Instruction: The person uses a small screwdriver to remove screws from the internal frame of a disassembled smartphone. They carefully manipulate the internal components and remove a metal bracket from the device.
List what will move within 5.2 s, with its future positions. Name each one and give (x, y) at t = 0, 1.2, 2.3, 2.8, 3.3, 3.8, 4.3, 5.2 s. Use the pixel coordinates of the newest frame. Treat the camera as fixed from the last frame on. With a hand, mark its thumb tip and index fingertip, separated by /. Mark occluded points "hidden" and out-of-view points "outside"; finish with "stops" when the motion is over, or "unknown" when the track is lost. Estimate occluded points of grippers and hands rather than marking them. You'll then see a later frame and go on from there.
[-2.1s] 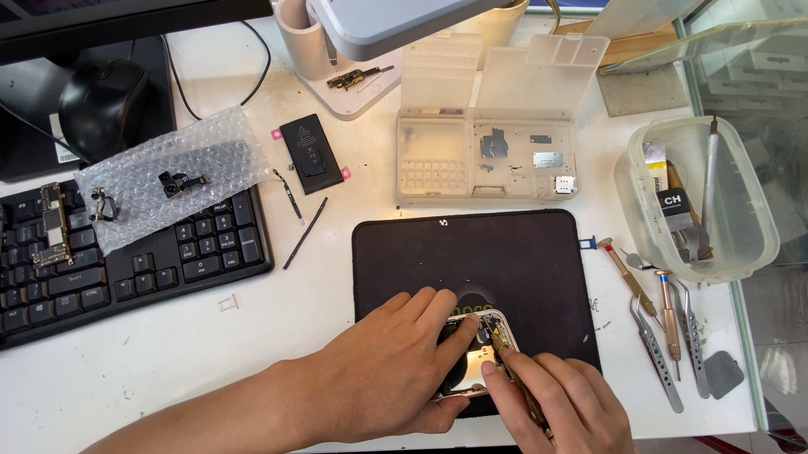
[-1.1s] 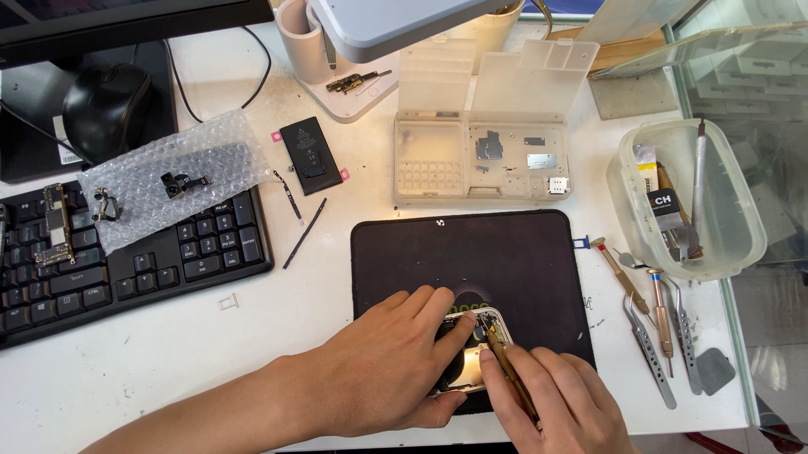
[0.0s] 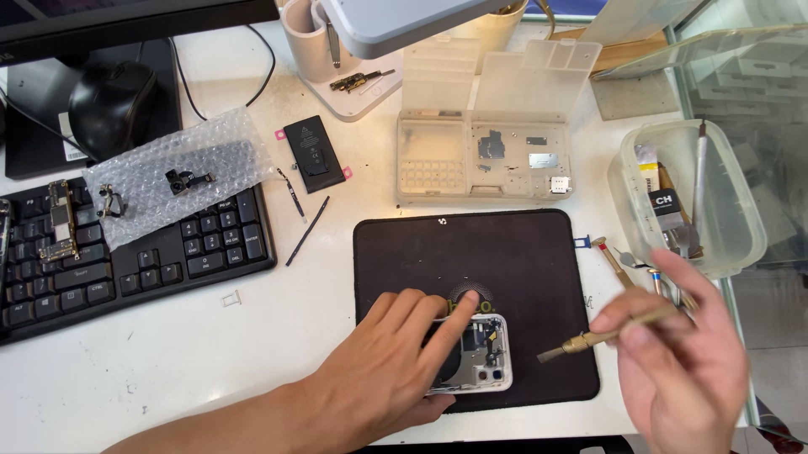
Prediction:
disassembled white smartphone frame: (454, 356) (464, 345) (462, 342) (464, 345) (466, 344) (461, 351) stops
small brass screwdriver: (609, 333) (544, 308) (549, 323) (535, 343) (537, 335) (533, 364) (539, 386) (549, 334)
left hand: (444, 408)/(465, 300) (444, 385)/(474, 320) (438, 383)/(466, 316) (440, 369)/(480, 336) (447, 375)/(473, 324) (478, 394)/(460, 316) (480, 345)/(456, 335) (476, 345)/(454, 337)
right hand: (639, 327)/(653, 262) (516, 321)/(500, 316) (512, 317)/(502, 298) (520, 329)/(507, 310) (501, 324)/(504, 303) (502, 327)/(505, 310) (501, 338)/(511, 320) (507, 343)/(491, 334)

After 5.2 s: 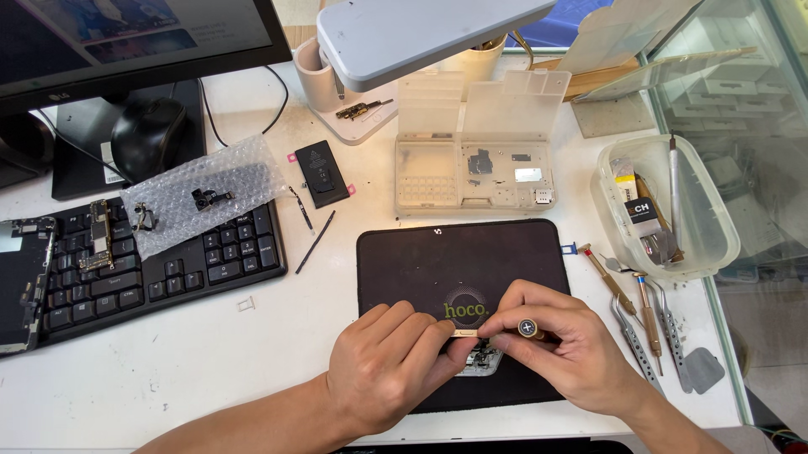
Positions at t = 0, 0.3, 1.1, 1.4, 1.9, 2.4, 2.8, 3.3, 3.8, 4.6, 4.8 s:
small brass screwdriver: (538, 332) (528, 347) (526, 348) (528, 347) (526, 355) (529, 349) (522, 345) (521, 343) stops
left hand: (469, 342)/(448, 334) (466, 338)/(443, 331) (469, 339)/(450, 325) (458, 334)/(450, 320) (459, 339)/(448, 323) (457, 348)/(445, 329) stops
right hand: (499, 342)/(484, 333) (500, 339)/(485, 327) (485, 331)/(483, 317) (487, 331)/(484, 316) (485, 334)/(482, 320) (494, 347)/(470, 321) (492, 347)/(470, 327) (494, 344)/(473, 326) (488, 345)/(469, 327) stops

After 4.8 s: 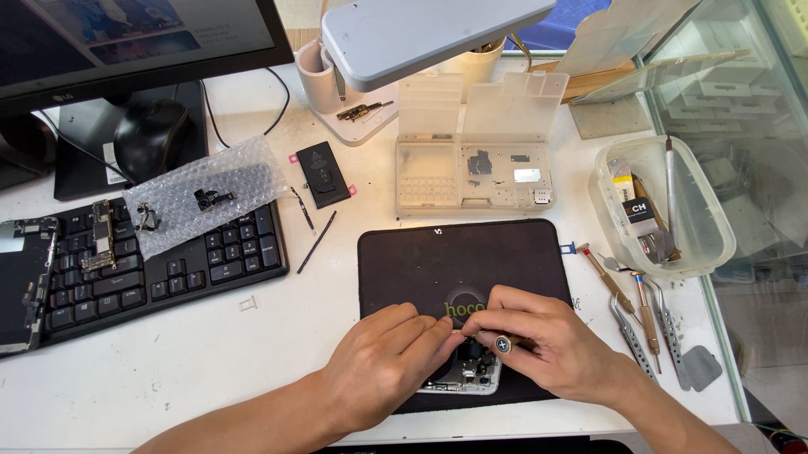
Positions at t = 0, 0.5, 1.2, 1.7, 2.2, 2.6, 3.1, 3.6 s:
small brass screwdriver: (516, 340) (516, 338) (509, 334) (504, 331) stops
left hand: (459, 345)/(449, 326) (455, 347)/(447, 326) (454, 340)/(445, 327) (449, 338)/(446, 323) (444, 344)/(443, 327) stops

